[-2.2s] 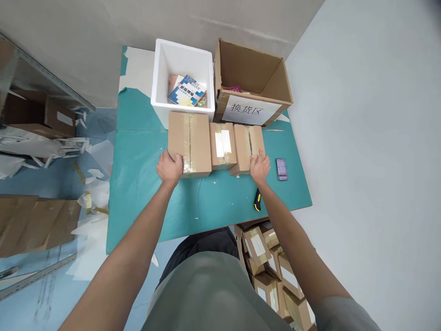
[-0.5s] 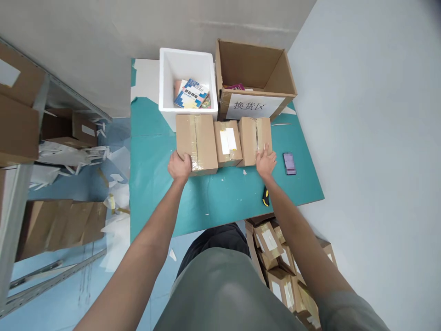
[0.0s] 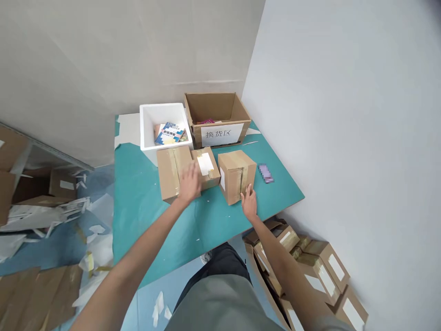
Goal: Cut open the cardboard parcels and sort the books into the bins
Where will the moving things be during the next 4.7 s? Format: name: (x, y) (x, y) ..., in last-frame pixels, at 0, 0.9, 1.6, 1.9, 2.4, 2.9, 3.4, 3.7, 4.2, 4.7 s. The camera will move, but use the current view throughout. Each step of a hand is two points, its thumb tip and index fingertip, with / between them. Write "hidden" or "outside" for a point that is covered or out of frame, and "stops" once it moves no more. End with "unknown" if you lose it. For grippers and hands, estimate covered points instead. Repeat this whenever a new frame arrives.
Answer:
medium oblong cardboard parcel: (236, 176) (226, 217) (201, 224) (204, 233) (203, 222) (201, 219) (203, 235) (203, 235) (205, 232) (201, 234)
left hand: (201, 180)/(199, 164) (216, 242)/(224, 228) (187, 257)/(176, 247) (178, 253)/(167, 244) (173, 242)/(174, 236) (184, 253)/(183, 250) (176, 245)/(176, 247) (173, 247)/(175, 248) (185, 266)/(183, 258) (174, 252)/(176, 253)
right hand: (238, 194)/(251, 184) (248, 234)/(249, 218) (226, 234)/(227, 224) (229, 227)/(227, 215) (232, 218)/(231, 215) (228, 233)/(228, 230) (226, 224)/(227, 225) (228, 225)/(229, 229) (228, 247)/(229, 245) (227, 230)/(224, 223)

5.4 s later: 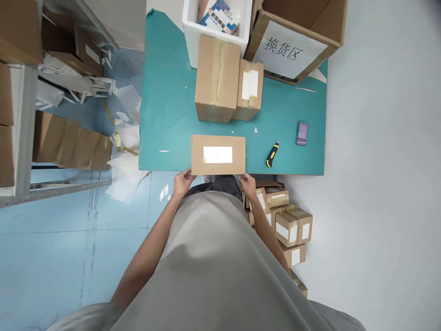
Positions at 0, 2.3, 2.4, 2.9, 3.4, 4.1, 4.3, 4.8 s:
medium oblong cardboard parcel: (218, 155) (231, 158) (222, 160) (193, 157) (197, 158) (221, 140) (222, 146) (222, 144)
left hand: (195, 176)/(195, 170) (210, 164)/(211, 165) (196, 159)/(193, 163) unknown
right hand: (239, 176)/(237, 175) (255, 168)/(252, 165) (245, 165)/(245, 162) (151, 173)/(154, 162) (205, 161)/(204, 156) (246, 157)/(247, 157) (243, 165)/(246, 167) (248, 157)/(248, 157)

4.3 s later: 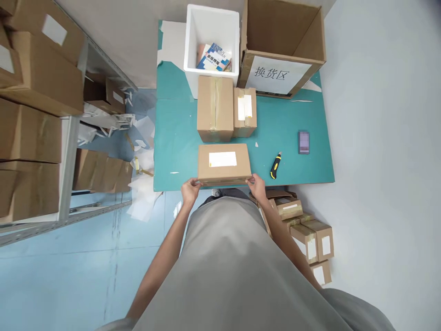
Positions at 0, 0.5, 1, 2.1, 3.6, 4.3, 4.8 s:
medium oblong cardboard parcel: (224, 164) (224, 162) (226, 171) (229, 170) (242, 162) stops
large taped cardboard parcel: (216, 108) (216, 108) (216, 108) (246, 110) (243, 103) stops
small cardboard parcel with white label: (245, 110) (245, 110) (245, 110) (275, 109) (272, 106) stops
yellow and black utility knife: (276, 165) (276, 165) (276, 165) (276, 165) (250, 159) (230, 166) (263, 159)
left hand: (201, 183)/(200, 180) (199, 175)/(198, 172) (200, 165)/(193, 162) (235, 130)/(228, 126) (230, 170)/(220, 161) (230, 171)/(216, 160) (231, 171)/(216, 156)
right hand: (245, 180)/(249, 182) (249, 172)/(249, 172) (249, 161)/(251, 161) (275, 128)/(283, 126) (252, 164)/(250, 159) (235, 167)/(232, 162) (269, 161)/(267, 159)

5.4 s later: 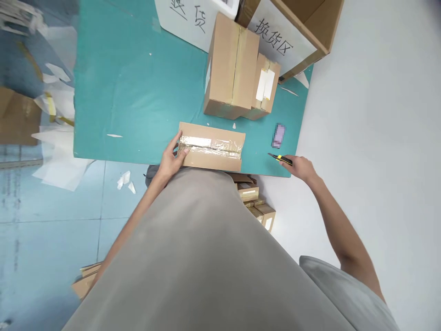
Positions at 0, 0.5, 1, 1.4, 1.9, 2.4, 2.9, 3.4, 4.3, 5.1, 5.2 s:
medium oblong cardboard parcel: (212, 148) (199, 149) (226, 144) (227, 141) (228, 140) (227, 141) (227, 142) (228, 142) (214, 144) (210, 142) (210, 142)
yellow and black utility knife: (283, 159) (240, 156) (247, 147) (255, 138) (220, 154) (214, 155) (212, 159) (216, 150) (246, 152) (240, 147) (240, 149)
left hand: (190, 150)/(182, 132) (169, 147)/(154, 131) (202, 151)/(190, 130) (207, 126)/(210, 118) (206, 129)/(209, 118) (207, 129)/(208, 118) (205, 131)/(205, 119) (209, 130)/(206, 121) (200, 122)/(201, 114) (233, 146)/(234, 136) (234, 147)/(235, 135)
right hand: (278, 162)/(280, 161) (232, 153)/(233, 156) unknown

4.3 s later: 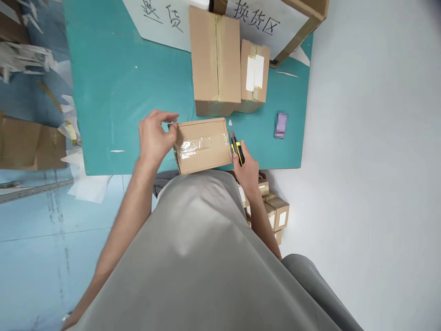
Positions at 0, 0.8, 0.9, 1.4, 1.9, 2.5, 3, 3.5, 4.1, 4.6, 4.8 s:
medium oblong cardboard parcel: (203, 145) (199, 144) (199, 144) (199, 145) (179, 151) (206, 149) (213, 146) (212, 146) (213, 147) (213, 147) (197, 147)
yellow and black utility knife: (238, 150) (231, 145) (231, 147) (238, 166) (240, 154) (243, 143) (212, 148) (199, 150) (210, 147) (257, 143) (279, 136)
left hand: (184, 125)/(185, 117) (223, 145)/(224, 134) (224, 146)/(224, 133) (222, 146)/(224, 133) (177, 150)/(179, 134) (181, 159)/(168, 137) (192, 158)/(189, 143) (192, 157)/(189, 142) (192, 158)/(189, 142) (191, 157)/(187, 142) (173, 156)/(168, 142)
right hand: (236, 155)/(241, 141) (234, 156)/(236, 140) (233, 157)/(236, 143) (240, 173)/(241, 157) unknown

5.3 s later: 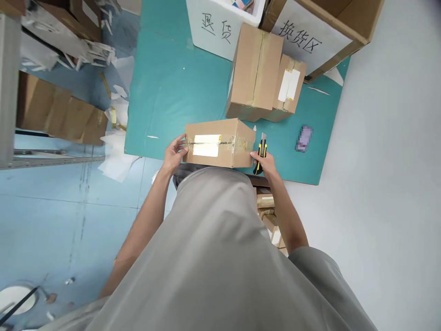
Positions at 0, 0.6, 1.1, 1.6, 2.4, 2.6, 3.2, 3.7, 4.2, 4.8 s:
medium oblong cardboard parcel: (219, 143) (242, 144) (242, 142) (243, 143) (244, 144) (243, 147) (243, 147) (243, 145) (239, 145) (241, 143)
yellow and black utility knife: (261, 152) (273, 146) (269, 147) (231, 158) (223, 160) (223, 162) (227, 169) (275, 155) (266, 159) (268, 157)
left hand: (191, 149)/(186, 135) (221, 146)/(218, 131) (227, 129)/(226, 123) (228, 130)/(225, 125) (226, 131)/(224, 126) (225, 133)/(223, 129) (226, 132)/(223, 128) (218, 152)/(216, 146) (210, 150)/(213, 143) (249, 152)/(257, 140)
right hand: (250, 153)/(255, 155) (263, 149)/(269, 155) (264, 153)/(264, 147) (231, 160)/(231, 143) (228, 172)/(228, 152) (229, 176)/(228, 156) (230, 182)/(222, 162) (272, 157)/(283, 149) (262, 161)/(271, 153) (267, 162)/(272, 151)

